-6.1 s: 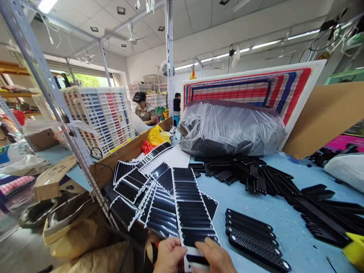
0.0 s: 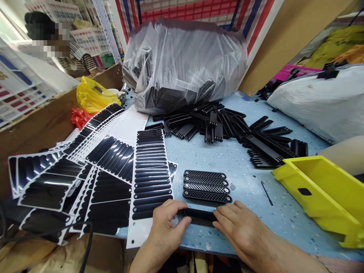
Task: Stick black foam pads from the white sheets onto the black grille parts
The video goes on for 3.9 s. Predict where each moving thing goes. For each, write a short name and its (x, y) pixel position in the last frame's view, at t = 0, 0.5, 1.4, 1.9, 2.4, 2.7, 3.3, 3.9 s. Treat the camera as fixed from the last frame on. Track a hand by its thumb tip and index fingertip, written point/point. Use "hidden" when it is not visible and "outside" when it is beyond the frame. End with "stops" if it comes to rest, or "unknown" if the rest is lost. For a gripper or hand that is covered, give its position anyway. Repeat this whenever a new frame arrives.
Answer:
black grille part: (204, 220) (203, 222) (205, 223) (204, 223) (210, 224) (210, 224) (209, 223) (212, 221)
left hand: (185, 216)/(191, 209) (184, 207)/(191, 213) (185, 208)/(192, 213) (186, 209)/(190, 212) (186, 209)/(189, 212) (189, 210)/(189, 211) (191, 210)/(191, 215) (201, 220)/(201, 209)
right hand: (217, 219)/(211, 222) (219, 219)/(213, 223) (226, 222)/(212, 215) (228, 224)/(216, 220) (253, 232)/(248, 215) (230, 220)/(232, 217) (233, 207)/(239, 228) (220, 213)/(225, 208)

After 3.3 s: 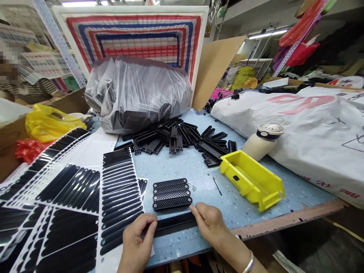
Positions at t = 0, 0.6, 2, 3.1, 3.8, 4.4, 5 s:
black foam pad: (173, 220) (177, 219) (179, 227) (181, 222) (176, 224) stops
black grille part: (173, 227) (177, 224) (180, 230) (181, 228) (176, 228) stops
left hand: (156, 219)/(159, 225) (168, 226)/(167, 216) (169, 237)/(170, 237) (156, 237)/(156, 219) (161, 235)/(166, 235) (160, 235)/(164, 232) (158, 236)/(162, 232)
right hand: (191, 205)/(199, 223) (184, 214)/(189, 208) (199, 197)/(200, 208) (193, 206)/(202, 219) (178, 248)/(159, 230) (223, 237)/(199, 215) (186, 211)/(199, 223)

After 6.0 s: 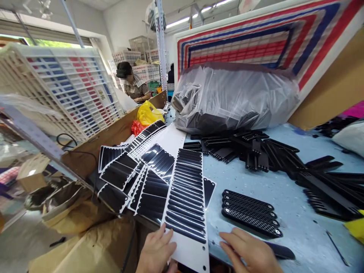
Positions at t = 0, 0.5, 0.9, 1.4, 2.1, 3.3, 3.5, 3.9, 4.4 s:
long white sheet of black foam pads: (187, 202) (187, 205) (188, 198) (182, 194) stops
black foam pad: (185, 234) (186, 236) (187, 233) (277, 198) (259, 223) (280, 235) (252, 224) (250, 230) (246, 227)
black grille part: (251, 223) (251, 223) (251, 223) (251, 223) (251, 223) (251, 223) (251, 223) (250, 231) (245, 230)
left hand: (171, 256)/(175, 248) (170, 232)/(174, 236) (179, 231)/(181, 236) (162, 211)/(156, 205) (246, 208)/(234, 217) (224, 228)/(223, 220) (224, 219)/(227, 216) (226, 224)/(230, 217) (227, 223)/(232, 221)
right hand: (226, 240)/(217, 238) (179, 244)/(180, 237) (173, 231)/(178, 236) (299, 194)/(288, 194) (311, 241)/(296, 228) (295, 245)/(280, 236) (293, 240)/(278, 235) (279, 240)/(268, 242) (265, 235)/(258, 239)

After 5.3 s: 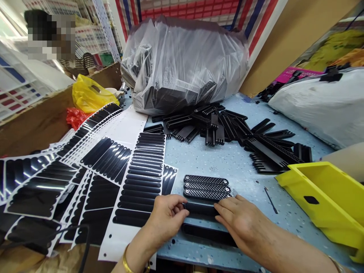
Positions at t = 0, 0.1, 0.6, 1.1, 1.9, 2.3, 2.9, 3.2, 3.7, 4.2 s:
black foam pad: (203, 208) (203, 208) (203, 209) (203, 208) (206, 209) (207, 209) (207, 211) (208, 211) (214, 213) (213, 212)
black grille part: (202, 214) (203, 214) (202, 215) (202, 214) (205, 215) (206, 217) (206, 217) (207, 217) (213, 219) (212, 217)
left hand: (187, 212)/(191, 207) (187, 211)/(191, 206) (187, 211)/(191, 206) (187, 206)/(190, 206) (194, 205)/(189, 207) (194, 205)/(191, 207) (195, 206)/(192, 207) (194, 205)/(191, 207) (195, 207)/(191, 209) (197, 208)/(192, 209)
right hand: (221, 216)/(214, 217) (220, 216)/(214, 217) (219, 215)/(217, 222) (219, 215)/(221, 226) (220, 214)/(223, 226) (220, 217)/(216, 218) (220, 218)/(214, 216) (226, 219)/(217, 212) (243, 220)/(234, 217) (231, 219)/(228, 212)

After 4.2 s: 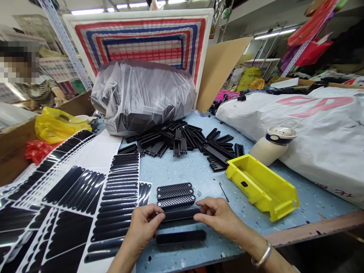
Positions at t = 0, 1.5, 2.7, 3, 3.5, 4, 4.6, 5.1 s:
long white sheet of black foam pads: (115, 216) (115, 216) (120, 217) (122, 214) (114, 246) (108, 239) (109, 208) (123, 205)
black foam pad: (180, 214) (177, 219) (180, 223) stops
black foam pad: hidden hidden hidden hidden outside (111, 270) (174, 202) (177, 214)
black grille part: (180, 219) (177, 225) (181, 227) stops
left hand: (166, 214)/(164, 217) (165, 216)/(169, 216) (95, 246)/(96, 255) outside outside outside (82, 243)/(87, 232) (113, 228)/(114, 221)
right hand: (195, 216)/(194, 211) (181, 210)/(190, 217) (198, 203)/(205, 213) (147, 242)/(150, 252) outside/(116, 272) outside/(108, 268) (178, 175)/(181, 177) unknown

